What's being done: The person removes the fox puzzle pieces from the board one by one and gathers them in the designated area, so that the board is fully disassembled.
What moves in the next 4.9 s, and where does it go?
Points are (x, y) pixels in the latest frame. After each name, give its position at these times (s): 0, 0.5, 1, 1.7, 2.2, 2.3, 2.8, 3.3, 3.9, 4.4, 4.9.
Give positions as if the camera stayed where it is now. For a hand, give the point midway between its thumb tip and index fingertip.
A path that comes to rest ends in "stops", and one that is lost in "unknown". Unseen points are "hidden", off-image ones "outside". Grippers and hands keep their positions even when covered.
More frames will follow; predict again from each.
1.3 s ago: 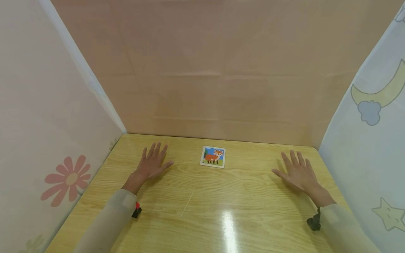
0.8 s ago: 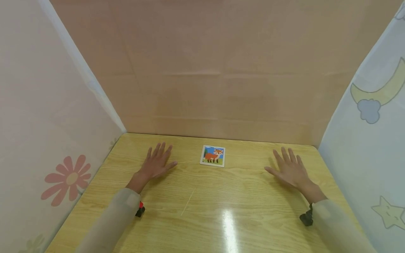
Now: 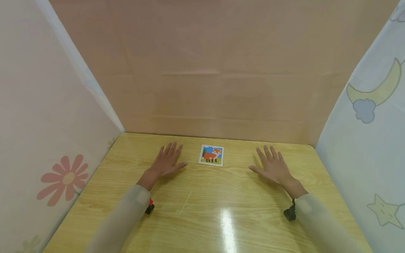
fox puzzle board: (211, 155) (211, 155) (211, 155) (211, 155) (211, 155) (211, 155) (213, 158) (215, 161) (218, 166) (220, 172) (223, 179)
right hand: (259, 159) (246, 159) (236, 159) (227, 159) (224, 160) (224, 160) (225, 161) (227, 165) (231, 171) (233, 178) (237, 185)

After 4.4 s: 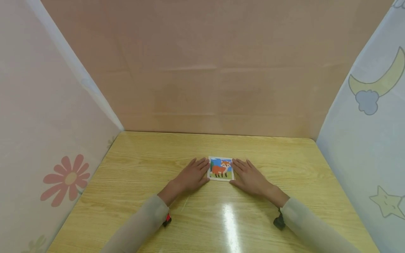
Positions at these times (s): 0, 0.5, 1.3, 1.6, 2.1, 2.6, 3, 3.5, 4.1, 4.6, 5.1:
fox puzzle board: (221, 169) (223, 175) (227, 186) stops
blue puzzle piece with treetop: (215, 162) (215, 162) (215, 162) (215, 162) (215, 162) (215, 162) (215, 162) (215, 162) (215, 162) (214, 181) (214, 178)
left hand: (213, 173) (215, 180) (217, 193) (217, 194) (220, 197) (222, 205) (223, 209) stops
right hand: (234, 174) (238, 181) (241, 191) (242, 192) (239, 187) (233, 178) (227, 177) (223, 179) stops

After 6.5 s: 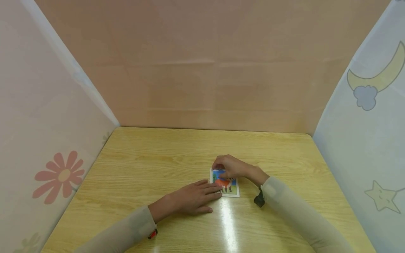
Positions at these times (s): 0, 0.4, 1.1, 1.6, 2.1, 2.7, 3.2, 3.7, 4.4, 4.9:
blue puzzle piece with treetop: (217, 174) (217, 174) (217, 174) (217, 173) (217, 173) (218, 172) (219, 172) (225, 173) (239, 173) (248, 174)
right hand: (219, 176) (219, 176) (219, 176) (219, 176) (218, 176) (219, 175) (222, 174) (229, 175) (244, 176) (254, 176)

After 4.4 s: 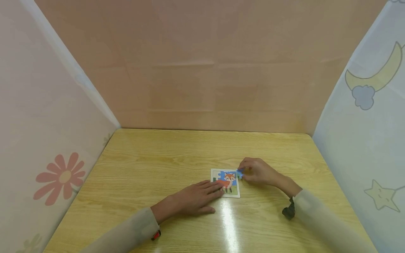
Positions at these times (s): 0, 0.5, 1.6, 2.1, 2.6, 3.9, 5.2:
blue puzzle piece with treetop: (239, 174) (248, 174) (256, 173) (256, 174) (256, 173) hidden hidden
right hand: (244, 176) (254, 176) (261, 176) (261, 177) (256, 174) (232, 175) (227, 178)

